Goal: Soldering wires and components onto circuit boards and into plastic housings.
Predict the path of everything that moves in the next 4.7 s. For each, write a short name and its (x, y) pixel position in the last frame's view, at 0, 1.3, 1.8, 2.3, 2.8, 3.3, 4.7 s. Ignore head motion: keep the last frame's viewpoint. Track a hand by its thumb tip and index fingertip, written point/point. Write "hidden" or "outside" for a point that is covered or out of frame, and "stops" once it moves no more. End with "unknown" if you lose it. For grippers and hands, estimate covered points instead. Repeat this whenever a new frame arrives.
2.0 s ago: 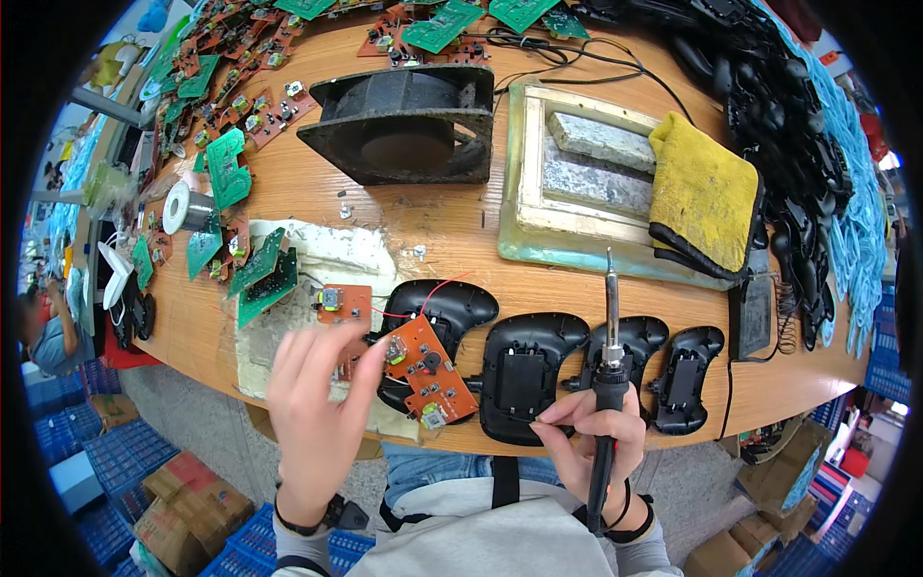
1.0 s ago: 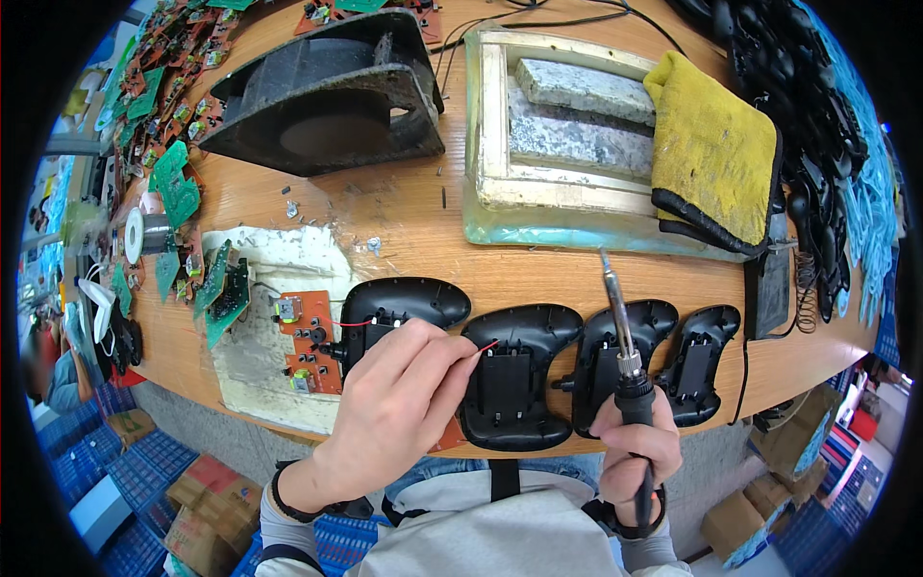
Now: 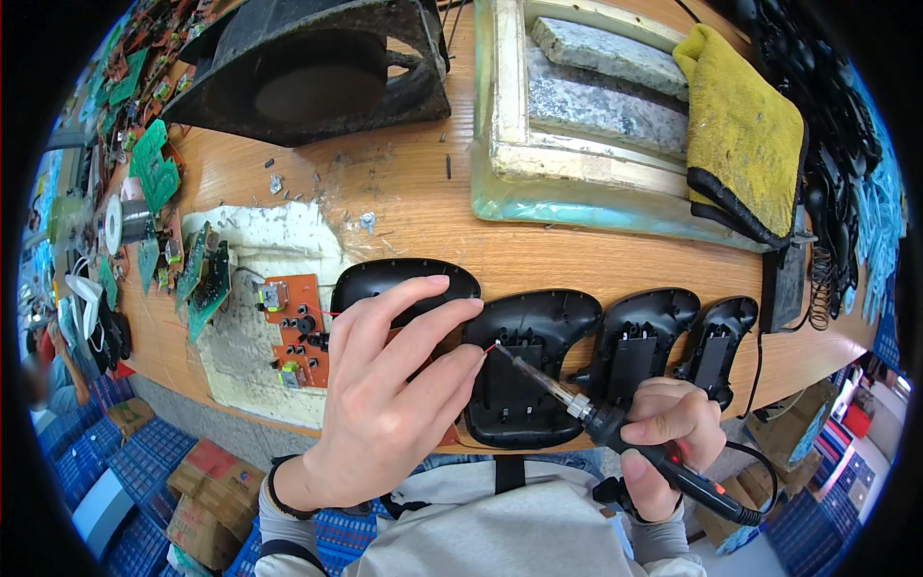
soldering iron: (606, 424) (648, 451) (654, 450) (658, 462) (622, 477) (610, 476) (628, 484)
orange and green circuit board with wires: (447, 433) (447, 435) (448, 435) (395, 363) stops
left hand: (458, 369)/(462, 358) (458, 367)/(463, 357) (459, 368)/(466, 354) (488, 441)/(499, 425) (474, 437)/(490, 419) (480, 444)/(492, 423) (485, 447)/(497, 420)
right hand: (619, 457)/(635, 430) (652, 496)/(678, 463) (658, 491)/(678, 462) (668, 497)/(688, 469) (630, 505)/(640, 486) (617, 499)/(627, 487) (626, 500)/(642, 505)

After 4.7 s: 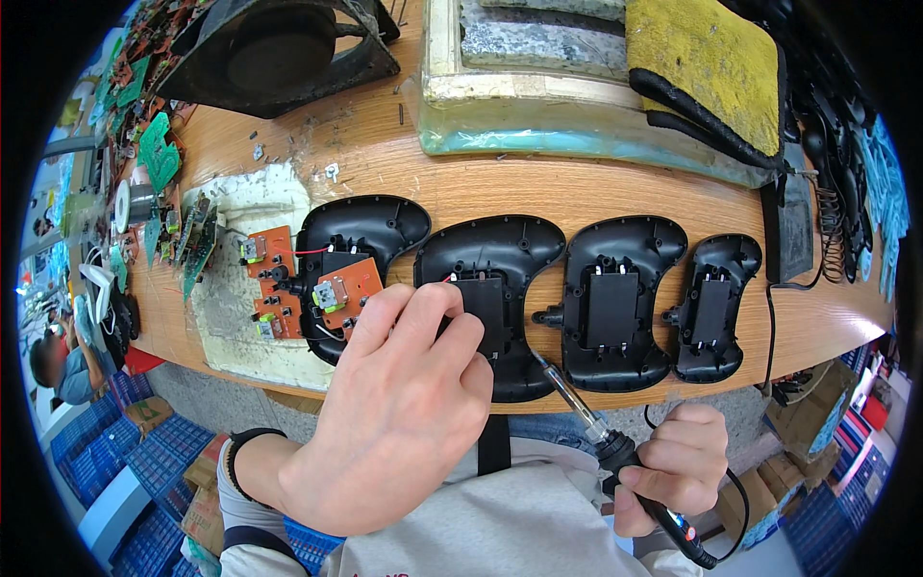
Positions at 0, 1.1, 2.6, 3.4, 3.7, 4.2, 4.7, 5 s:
soldering iron: (617, 453) (639, 430) (684, 363) (686, 381) (739, 364) (712, 378) (690, 367) (689, 362)
orange and green circuit board with wires: (350, 299) (356, 323) stops
orange and green circuit board with wires: (199, 251) (202, 247) (488, 406) (496, 384) (533, 359) (545, 374) stops
left hand: (447, 398)/(459, 368) (204, 286)/(187, 264) (415, 417)/(385, 422) (490, 293)/(481, 180) (546, 288)/(551, 262) (560, 301)/(564, 280) (551, 302)/(564, 277) (547, 301)/(563, 275)
right hand: (617, 473)/(634, 479) (639, 478)/(670, 454) (573, 410)/(643, 408) (573, 426)/(651, 418) (699, 438)/(724, 396) (727, 423)/(744, 394) (695, 397)/(719, 375) (697, 388)/(718, 370)

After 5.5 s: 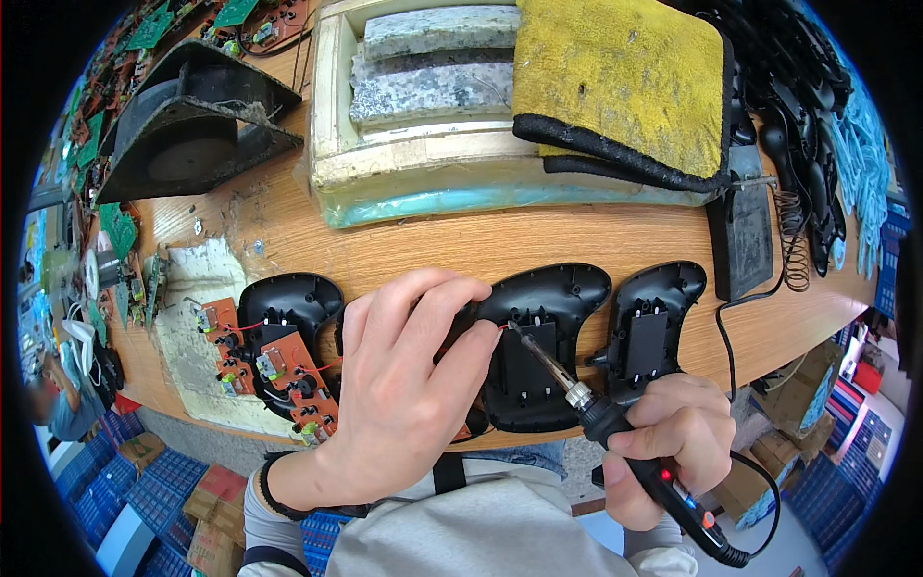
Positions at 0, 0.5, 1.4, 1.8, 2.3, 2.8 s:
soldering iron: (603, 420) (599, 422) (651, 442) (661, 443) (658, 455) (661, 466)
orange and green circuit board with wires: (461, 431) (462, 432) (459, 429) (398, 369) (395, 366) (390, 368)
left hand: (472, 350)/(479, 333) (465, 365)/(475, 327) (470, 346)/(477, 332) (489, 432)/(500, 405) (489, 423)/(504, 389) (480, 428)/(502, 401)
right hand: (606, 453)/(628, 442) (607, 458)/(625, 445) (649, 480)/(678, 456) (661, 476)/(687, 454) (660, 487)/(683, 464) (660, 497)/(683, 472)

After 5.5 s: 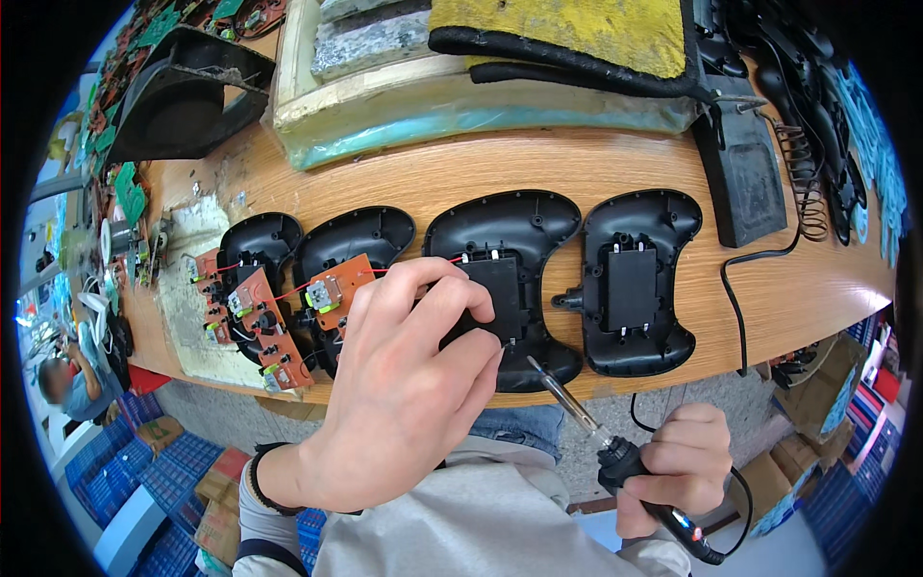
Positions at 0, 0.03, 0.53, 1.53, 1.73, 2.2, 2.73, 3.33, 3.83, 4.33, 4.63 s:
soldering iron: (620, 460) (623, 460) (702, 405) (733, 331) (739, 329) (756, 373) (745, 344) (745, 353) (741, 359) (705, 366) (696, 357)
orange and green circuit board with wires: (156, 252) (156, 252) (156, 252) (159, 235) (135, 244) (382, 385) (530, 307) (537, 301) (562, 337) (566, 342) (565, 346)
left hand: (472, 363)/(478, 356) (472, 363)/(478, 356) (479, 358)/(485, 349) (155, 266)/(148, 261) (123, 267)/(125, 266) (391, 340)/(368, 304) (482, 243)/(497, 200) (495, 251)/(488, 236) (593, 265)/(605, 245) (569, 262)/(583, 245) (569, 268)/(581, 254)
right hand: (603, 476)/(629, 476) (608, 477)/(633, 475) (687, 454)/(716, 429) (729, 361)/(738, 354) (736, 362)/(747, 350) (723, 410)/(724, 379) (703, 383)/(715, 364) (724, 417)/(712, 376) (757, 405)/(766, 378) (718, 399)/(736, 376) (709, 387)/(726, 368)

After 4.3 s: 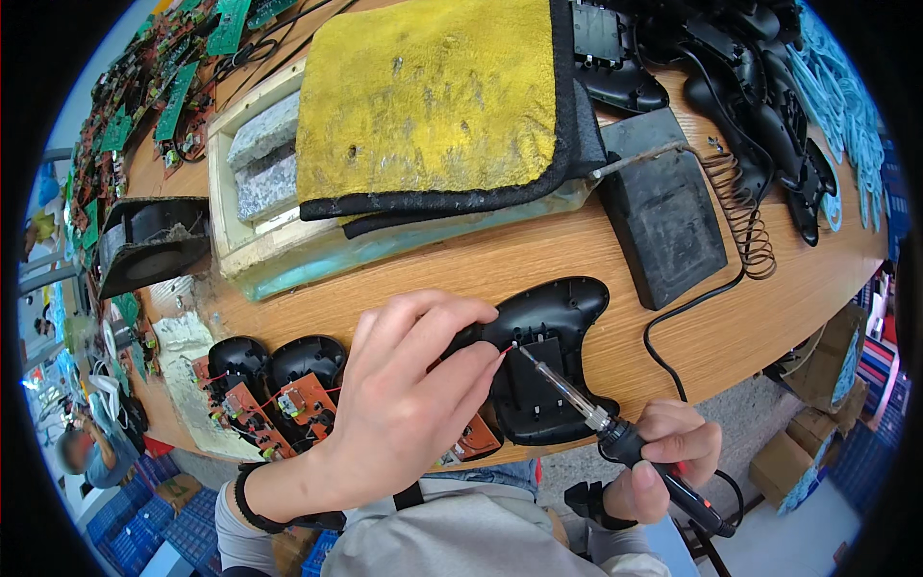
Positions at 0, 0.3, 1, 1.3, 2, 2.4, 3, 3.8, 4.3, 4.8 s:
soldering iron: (620, 440) (612, 431) (600, 442) (641, 452) (663, 414) (664, 412) (656, 410) (658, 424) (648, 470) (634, 469)
orange and green circuit board with wires: (475, 437) (474, 438) (478, 439) (477, 441) (480, 440) (439, 410) (448, 423) (437, 403) (435, 393) (430, 389)
left hand: (477, 365)/(483, 354) (480, 368)/(484, 359) (482, 370)/(490, 359) (483, 370)/(491, 360) (483, 369)/(487, 358) (397, 410)/(426, 390) (401, 435)/(423, 413) (533, 435)/(549, 421) (527, 410)/(532, 402) (525, 414)/(537, 404)
right hand: (631, 471)/(657, 444) (622, 460)/(648, 436) (596, 486)/(630, 464) (641, 500)/(679, 474) (667, 451)/(689, 435) (666, 450)/(687, 437) (660, 437)/(679, 435) (663, 453)/(684, 447) (651, 500)/(676, 479) (637, 494)/(660, 474)

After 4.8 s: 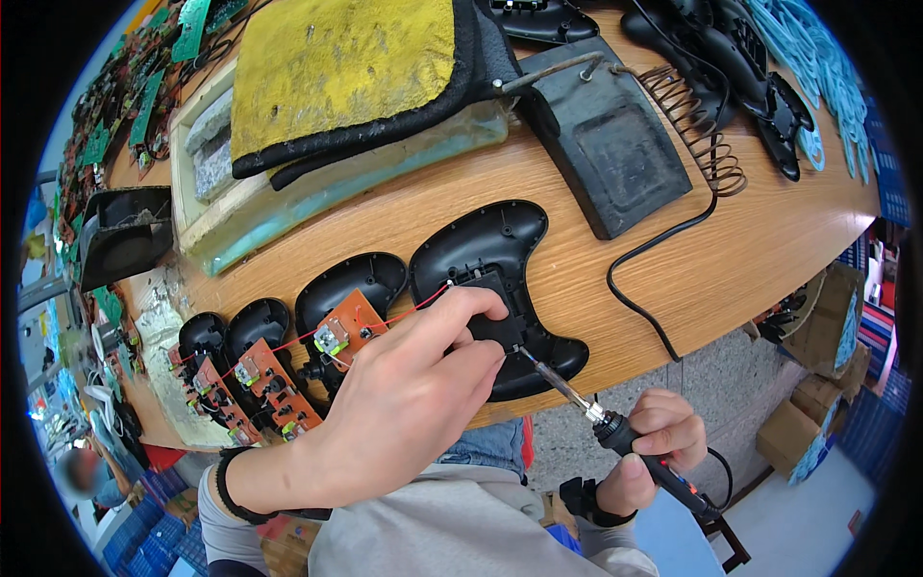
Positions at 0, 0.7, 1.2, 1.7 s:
soldering iron: (614, 431) (605, 439) (667, 420) (707, 344)
right hand: (620, 460)/(646, 436) (603, 469)/(631, 453) (647, 465)/(682, 440) (695, 395)/(706, 384)

